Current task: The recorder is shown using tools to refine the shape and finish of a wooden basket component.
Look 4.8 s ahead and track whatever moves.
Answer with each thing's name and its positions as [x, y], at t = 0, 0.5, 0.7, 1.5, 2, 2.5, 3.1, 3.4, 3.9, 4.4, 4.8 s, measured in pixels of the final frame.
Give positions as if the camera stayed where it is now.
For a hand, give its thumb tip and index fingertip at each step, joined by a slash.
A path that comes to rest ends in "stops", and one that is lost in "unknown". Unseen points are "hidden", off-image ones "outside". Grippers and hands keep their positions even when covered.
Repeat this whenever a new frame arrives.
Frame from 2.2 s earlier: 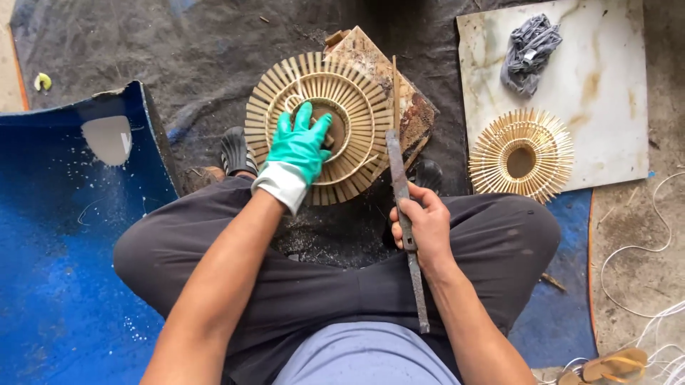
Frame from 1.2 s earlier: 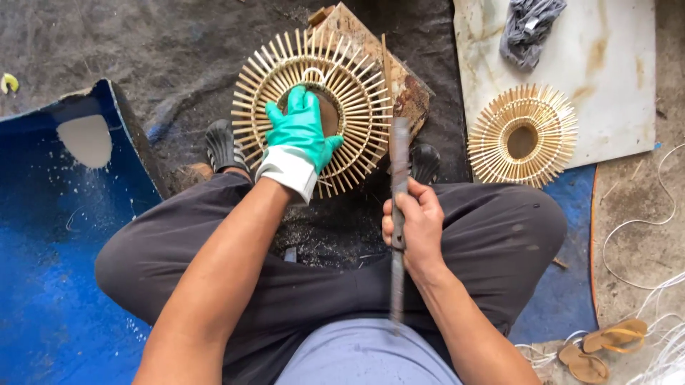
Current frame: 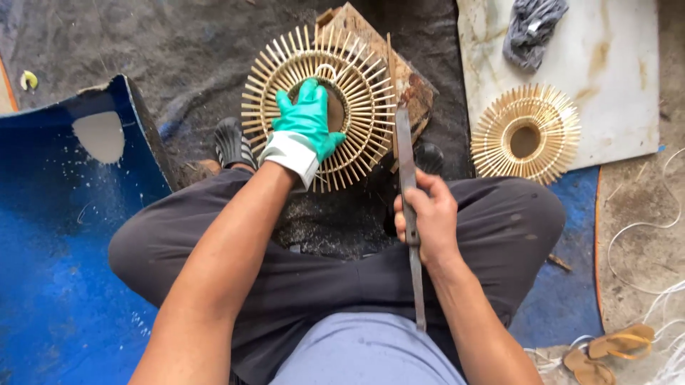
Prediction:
large round bamboo spoke basket frame: [318, 109] [319, 115] [316, 112] [302, 126] [307, 119] [312, 114] [323, 104] [329, 103] [320, 100] [316, 104] [308, 109]
long flat metal blade: [411, 219] [402, 222] [401, 218] [395, 82] [364, 28] stops
left hand: [342, 139]/[321, 93] [340, 143]/[328, 99] [340, 147]/[330, 100] [327, 153]/[304, 106] [311, 107]/[277, 63] [323, 104]/[286, 67] [294, 101]/[270, 72] [290, 98]/[273, 74] [251, 102]/[242, 95] [284, 104]/[262, 100] [301, 107]/[264, 81]
right hand: [408, 190]/[408, 170] [402, 193]/[405, 178] [399, 191]/[402, 175] [398, 103]/[407, 74] [318, 76]/[332, 75] [310, 65]/[326, 63] [341, 59]/[361, 66] [345, 35]/[361, 45] [366, 18]/[379, 25] [295, 59]/[310, 53] [299, 72]/[318, 62]

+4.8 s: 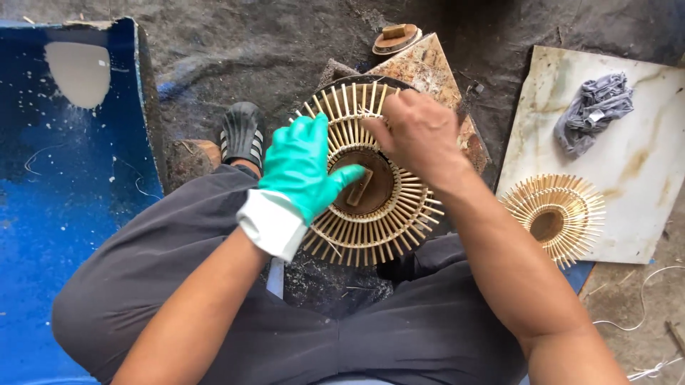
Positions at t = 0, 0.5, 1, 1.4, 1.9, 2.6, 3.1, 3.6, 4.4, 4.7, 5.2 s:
large round bamboo spoke basket frame: [362, 175] [355, 177] [364, 181] [371, 179] [374, 174] [377, 158] [392, 162] [386, 168] [390, 158] stops
left hand: [356, 171]/[319, 119] [356, 175]/[319, 113] [364, 187]/[336, 112] [357, 186]/[334, 117] [344, 186]/[336, 113] [361, 204]/[331, 144] [375, 157]/[377, 122] [376, 164]/[376, 127] [364, 167]/[370, 128] [361, 166]/[367, 130] [383, 204]/[380, 154]
right hand: [367, 126]/[395, 123] [349, 112]/[381, 118] [403, 135]/[420, 148] [409, 126]/[430, 138] [419, 127]/[440, 146] [384, 124]/[409, 145] [437, 179]/[442, 194] [422, 154]/[439, 167] [433, 163]/[438, 188] [442, 163]/[438, 177] [467, 164]/[445, 163]

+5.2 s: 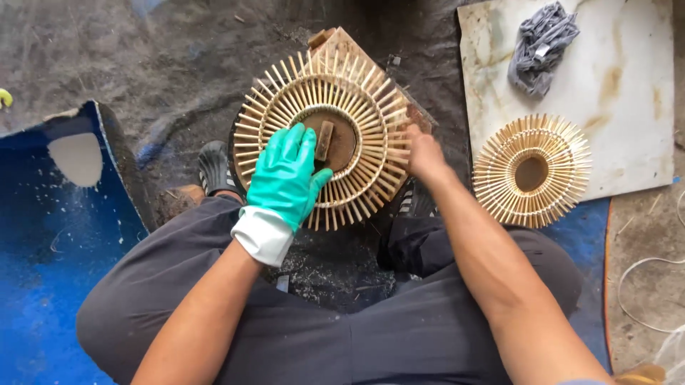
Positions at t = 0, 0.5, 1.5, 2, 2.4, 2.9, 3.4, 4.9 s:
large round bamboo spoke basket frame: [322, 139] [329, 152] [314, 149] [314, 146] [317, 140] [292, 187] [270, 203] [284, 150]
long flat metal blade: [393, 85] [393, 85] [393, 85] [393, 85] [403, 137] [430, 154] [461, 191] [412, 133]
thin bamboo measuring stick: hidden hidden [407, 122] [407, 122] [429, 101] [347, 146] [210, 214] [394, 167]
left hand: [329, 176]/[309, 134] [335, 183]/[310, 140] [317, 164]/[304, 140] [317, 160]/[304, 139] [320, 158]/[305, 135] [270, 145]/[243, 107] [162, 154]/[174, 147] [309, 183]/[287, 136]
right hand: [409, 127]/[392, 133] [392, 141]/[406, 139] [383, 188]/[416, 147] [369, 185]/[409, 147] [402, 162]/[419, 138] [418, 202]/[419, 216] [458, 246]/[438, 240] [403, 155]/[411, 159]

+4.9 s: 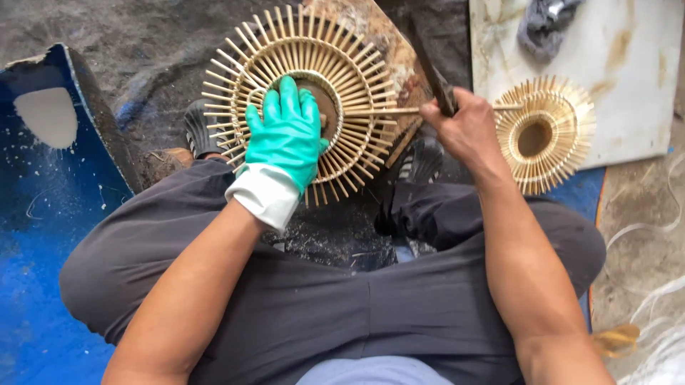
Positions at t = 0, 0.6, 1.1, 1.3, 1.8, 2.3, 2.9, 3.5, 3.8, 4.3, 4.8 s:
large round bamboo spoke basket frame: [300, 107] [304, 109] [304, 110] [305, 107] [305, 110] [303, 109] [302, 95] stops
long flat metal blade: [437, 83] [427, 271] [421, 251] [423, 247] [492, 116] [450, 98] [445, 89] [444, 92] [451, 86] [514, 110] [510, 138]
thin bamboo measuring stick: [428, 110] [383, 222] [383, 225] [380, 222] [446, 131] [431, 116] [429, 103] [427, 103] [442, 96] [394, 106] [352, 138]
left hand: [325, 142]/[303, 92] [327, 140]/[309, 91] [329, 141]/[314, 91] [328, 142]/[315, 93] [322, 136]/[315, 91] [320, 144]/[304, 89] [318, 131]/[303, 71] [322, 127]/[296, 70] [319, 128]/[301, 71] [317, 123]/[305, 70] [315, 129]/[312, 76]
right hand: [424, 111]/[431, 115] [411, 217]/[407, 182] [409, 209]/[399, 180] [408, 206]/[396, 176] [449, 122]/[485, 84] [424, 109]/[441, 108] [421, 97]/[436, 96] [420, 94]/[439, 98] [428, 88]/[441, 93] [463, 102]/[450, 92] [410, 118]/[413, 113]

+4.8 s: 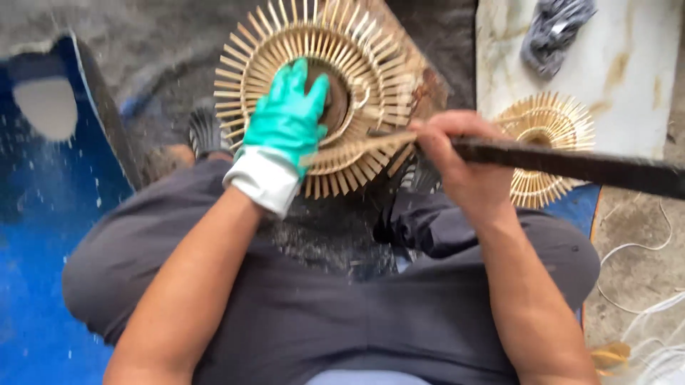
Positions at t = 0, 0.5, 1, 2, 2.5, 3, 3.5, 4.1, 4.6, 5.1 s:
long flat metal blade: [541, 158] [520, 95] [490, 109] [421, 254] [401, 257] [484, 171] [465, 96] [458, 99] [537, 140] [538, 137]
thin bamboo measuring stick: [369, 147] [447, 94] [438, 133] [396, 232] [383, 222] [439, 166] [442, 119] [443, 118] [409, 117] [393, 124]
left hand: [321, 131]/[323, 76] [330, 132]/[321, 76] [332, 133]/[320, 80] [334, 135]/[321, 94] [335, 135]/[321, 99] [331, 134]/[325, 97] [337, 132]/[317, 68] [338, 132]/[319, 69] [337, 127]/[318, 64] [327, 122]/[322, 65]
right hand: [424, 127]/[428, 123] [463, 114]/[473, 116] [441, 128]/[449, 142] [410, 215]/[389, 204] [404, 219]/[390, 204] [465, 170]/[471, 156] [439, 122]/[462, 116] [437, 118]/[458, 119] [447, 123]/[454, 114] [437, 127]/[450, 122]

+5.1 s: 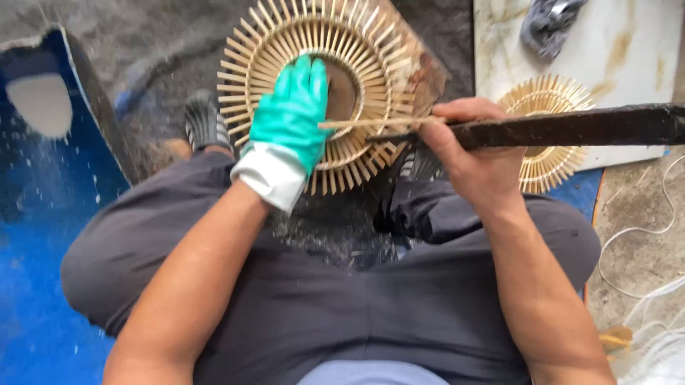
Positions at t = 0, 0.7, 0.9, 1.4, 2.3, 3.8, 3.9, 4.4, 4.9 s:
long flat metal blade: [530, 130] [454, 97] [466, 92] [523, 86] [463, 83] [453, 89] [447, 90] [468, 92] [458, 92]
thin bamboo measuring stick: [385, 123] [431, 111] [439, 108] [391, 88] [435, 100] [435, 99] [433, 104] [449, 96] [445, 102]
left hand: [321, 124]/[312, 68] [333, 140]/[314, 77] [330, 137]/[316, 76] [329, 137]/[324, 83] [315, 134]/[318, 87] [326, 132]/[304, 69] [324, 129]/[304, 67] [327, 129]/[306, 74] [320, 134]/[316, 82]
right hand: [429, 124]/[442, 119] [425, 105]/[441, 107] [436, 102]/[452, 106] [442, 84]/[452, 91] [431, 95]/[449, 104] [425, 93]/[446, 102] [420, 99]/[446, 107] [442, 88]/[458, 92] [434, 97]/[448, 102]

